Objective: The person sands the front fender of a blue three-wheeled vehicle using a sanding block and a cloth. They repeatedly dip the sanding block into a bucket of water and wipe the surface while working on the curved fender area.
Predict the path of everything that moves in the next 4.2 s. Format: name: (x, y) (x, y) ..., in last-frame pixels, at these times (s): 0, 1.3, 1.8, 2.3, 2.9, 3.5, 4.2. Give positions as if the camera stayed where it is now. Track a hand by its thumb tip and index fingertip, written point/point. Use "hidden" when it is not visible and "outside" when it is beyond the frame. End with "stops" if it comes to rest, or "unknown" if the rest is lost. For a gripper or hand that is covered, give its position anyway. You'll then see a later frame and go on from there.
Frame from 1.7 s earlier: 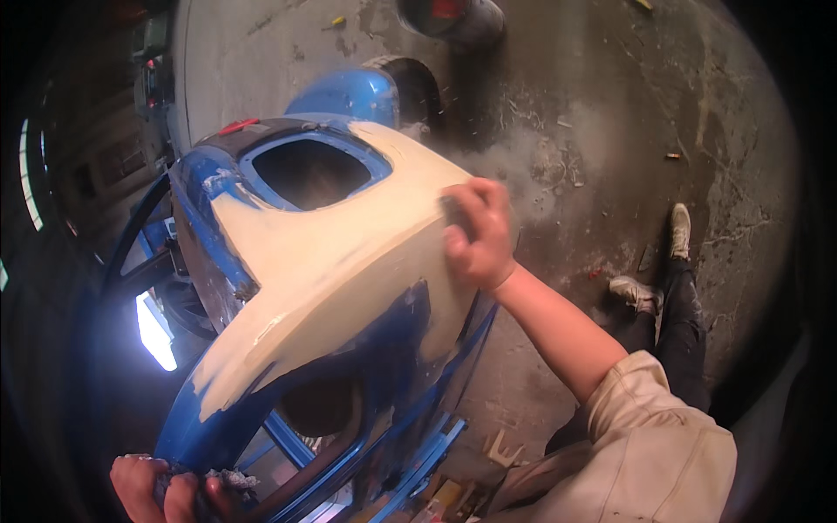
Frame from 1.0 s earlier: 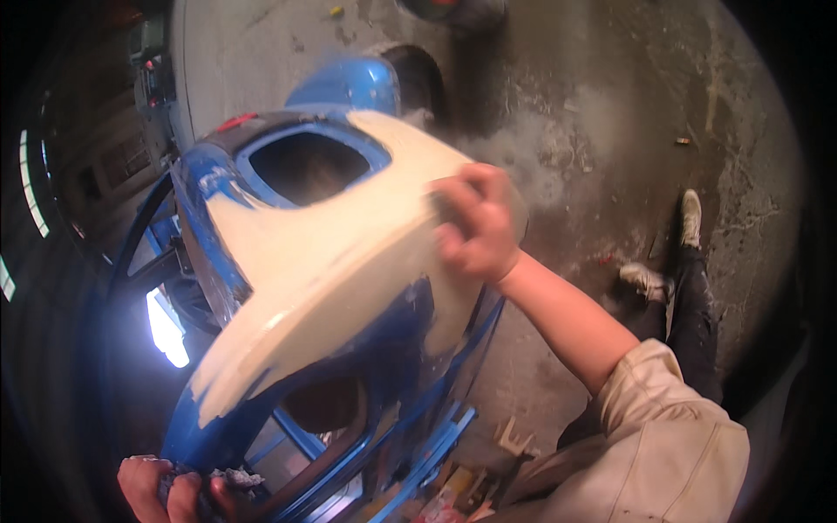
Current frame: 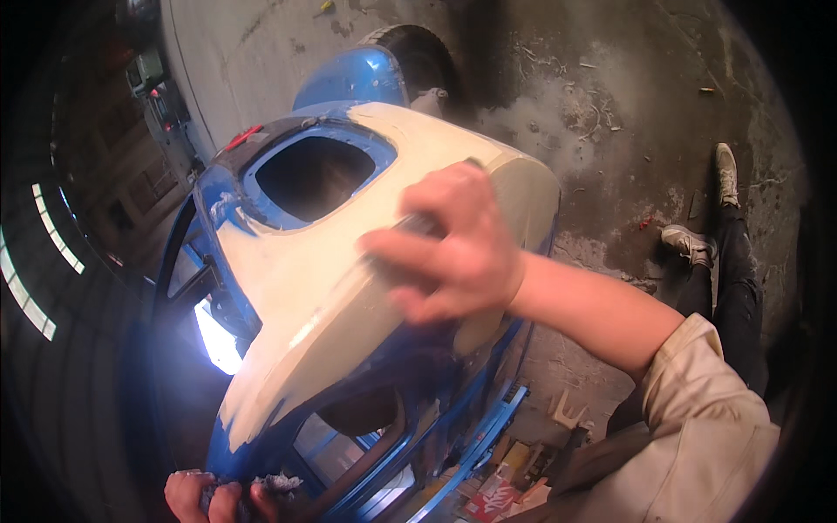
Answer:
dark rectangular sanding block: (416, 230) (427, 198) (433, 201) (469, 189) (464, 166) (473, 170) (470, 191)
blue-purple cloth: (245, 492) (253, 482) (256, 478) (267, 465) (243, 479) (225, 490) (226, 490)
left hand: (251, 478)/(229, 485) (286, 477)/(221, 465) (280, 456)/(235, 459) (277, 429)/(253, 443) (431, 244)/(429, 234) (228, 463)/(200, 470) (226, 472)/(199, 476)
right hand: (413, 289)/(387, 238) (422, 235)/(405, 187) (424, 248)/(397, 197) (452, 220)/(442, 177) (457, 197)/(451, 157) (440, 194)/(434, 138) (456, 228)/(434, 184)

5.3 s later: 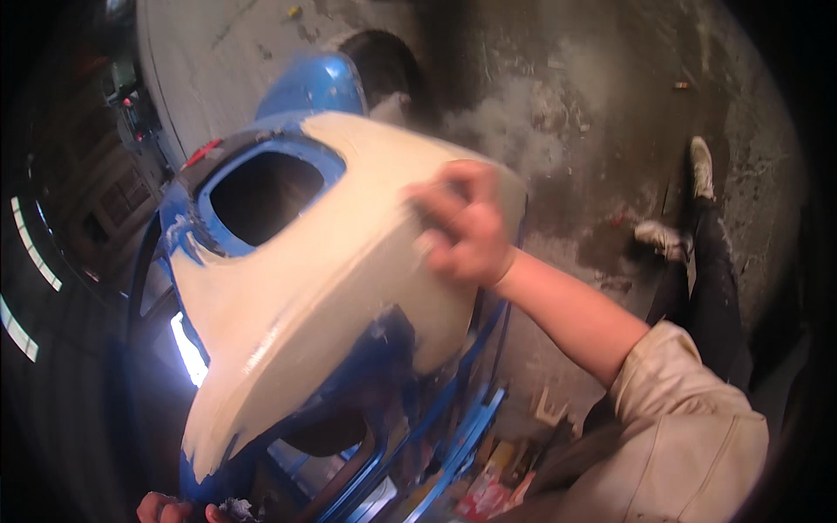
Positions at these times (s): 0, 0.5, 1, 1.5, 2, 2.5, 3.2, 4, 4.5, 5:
dark rectangular sanding block: (437, 211) (487, 173) (416, 215) (542, 171) (688, 177) (763, 204) (722, 132) (719, 79) hidden hidden
blue-purple cloth: (230, 511) (227, 499) (233, 488) (241, 476) hidden hidden (750, 182) (601, 115) outside outside
left hand: (204, 496)/(181, 501) (201, 492)/(180, 496) (201, 498)/(173, 497) (244, 449)/(211, 463) (488, 182)/(483, 174) (550, 275)/(548, 268) (758, 165)/(731, 138) (564, 88)/(576, 97) outside outside
right hand: (416, 243)/(402, 199) (449, 186)/(450, 151) (396, 236)/(390, 185) (537, 185)/(536, 166) (691, 173)/(680, 157) (773, 172)/(758, 165) (707, 81)/(670, 112) unknown

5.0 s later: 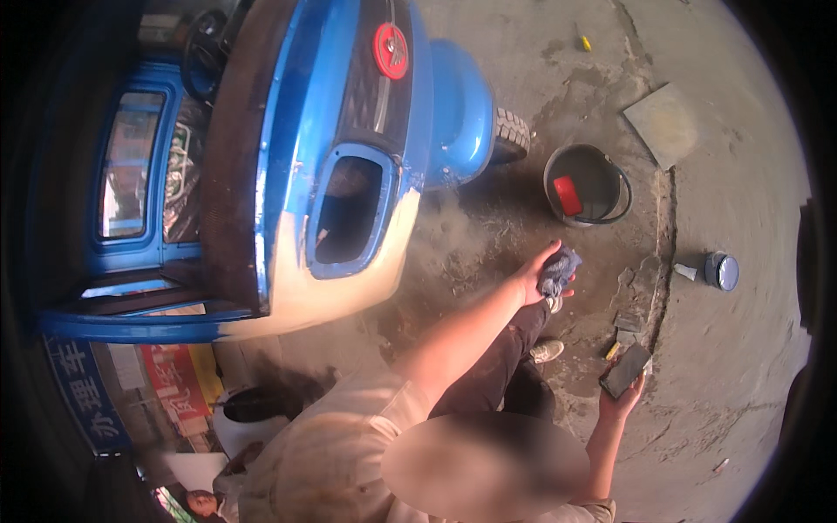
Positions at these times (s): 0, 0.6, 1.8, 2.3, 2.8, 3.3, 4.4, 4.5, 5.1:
dark rectangular sanding block: (625, 371) (620, 223) (595, 199) (594, 200) (644, 232) (684, 308) (521, 501) (514, 498) (447, 443)
blue-purple cloth: (558, 272) (591, 203) (580, 187) (592, 192) (607, 200) (570, 205) (215, 354) (212, 352) (249, 338)
left hand: (557, 240)/(572, 257) (598, 200)/(581, 197) (591, 186)/(575, 189) (578, 217)/(574, 213) (608, 201)/(595, 196) (576, 193)/(574, 192) (209, 349)/(201, 351) (205, 345)/(201, 352) (238, 327)/(253, 345)
right hand: (641, 366)/(628, 352) (629, 219)/(622, 218) (593, 199)/(588, 208) (605, 192)/(591, 195) (656, 225)/(637, 223) (698, 303)/(683, 285) (531, 506)/(529, 496) (524, 504)/(523, 494) (454, 453)/(454, 440)

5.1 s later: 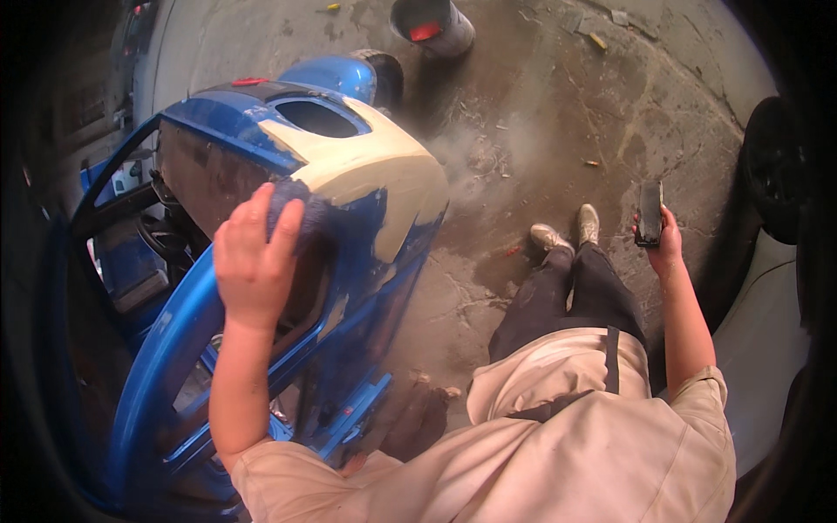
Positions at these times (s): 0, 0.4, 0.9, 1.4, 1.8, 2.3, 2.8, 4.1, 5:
dark rectangular sanding block: (649, 213) (644, 230) (627, 241) (598, 268) (516, 262) (408, 239) (386, 259) (433, 179) (432, 172)
blue-purple cloth: (294, 213) (371, 179) (375, 181) (359, 229) (348, 263) (362, 259) (367, 256) (372, 254) (375, 252)
left hand: (279, 225)/(295, 201) (369, 191)/(385, 179) (371, 189)/(384, 180) (386, 257)/(392, 252) (338, 268)/(350, 257) (356, 266)/(361, 254) (365, 257)/(368, 252) (369, 252)/(372, 248) (366, 249)/(373, 247)
right hand: (662, 206)/(647, 202) (655, 223)/(642, 222) (637, 235)/(625, 234) (609, 265)/(597, 261) (524, 259)/(518, 250) (403, 258)/(417, 237) (369, 273)/(391, 254) (414, 190)/(431, 185) (413, 186)/(430, 177)

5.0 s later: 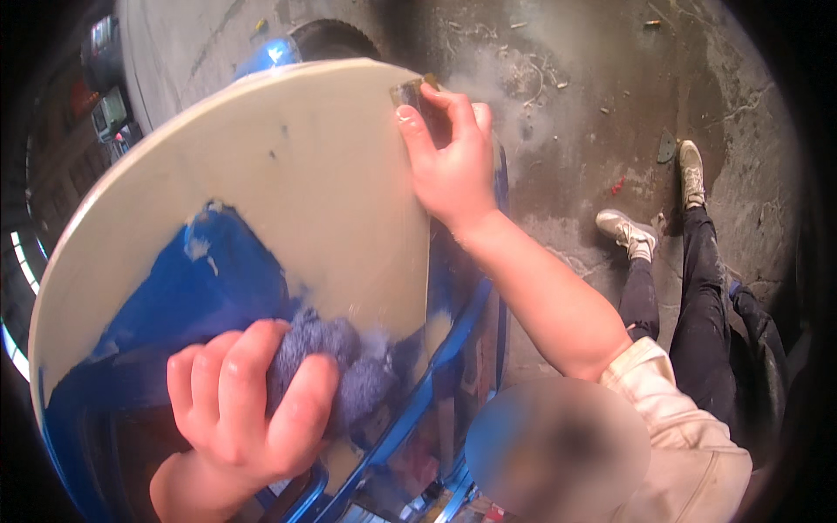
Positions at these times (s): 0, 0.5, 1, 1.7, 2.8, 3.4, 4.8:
dark rectangular sanding block: (424, 107) (429, 198) (433, 283) (417, 77) (383, 115) (399, 64) (377, 126)
blue-purple cloth: (327, 369) (330, 365) (333, 361) (327, 359) (293, 268) (211, 247) (205, 237)
left hand: (303, 370)/(314, 364) (311, 368)/(313, 358) (306, 368)/(314, 358) (331, 366)/(305, 343) (294, 328)/(305, 249) (214, 294)/(207, 236) (211, 269)/(194, 227)
right hand: (399, 152)/(429, 119) (401, 218)/(425, 175) (401, 265)/(422, 221) (384, 113)/(399, 90) (375, 113)/(388, 79) (377, 103)/(394, 70) (363, 122)/(381, 84)

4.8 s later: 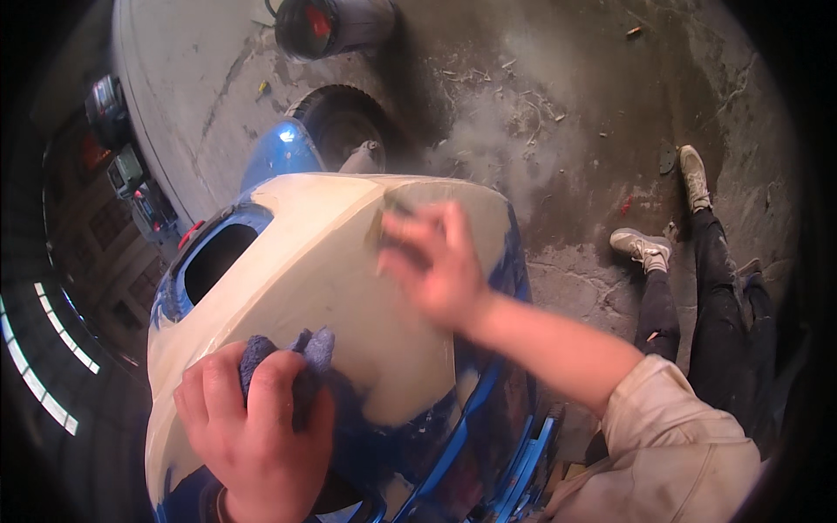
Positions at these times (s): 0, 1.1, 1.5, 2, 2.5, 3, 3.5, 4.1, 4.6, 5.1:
dark rectangular sanding block: (396, 235) (446, 238) (449, 227) (428, 218) (403, 157) (395, 194) (400, 274) (399, 157) (414, 157) (408, 262)
blue-purple cloth: (290, 369) (291, 382) (305, 389) (320, 389) (325, 377) (307, 377) (274, 350) (279, 351) (283, 349) (287, 353)
left hand: (296, 385)/(286, 370) (309, 393)/(302, 378) (323, 403)/(314, 386) (324, 408)/(329, 379) (329, 398)/(329, 379) (301, 380)/(299, 387) (273, 356)/(259, 359) (279, 355)/(261, 353) (280, 358)/(263, 355) (282, 362)/(268, 358)
right hand: (384, 233)/(393, 195) (433, 237)/(441, 207) (435, 232)/(445, 201) (419, 228)/(424, 194) (394, 197)/(402, 167) (385, 238)/(391, 203) (387, 270)/(384, 233) (390, 196)/(399, 171) (401, 187)/(410, 162) (396, 252)/(399, 219)

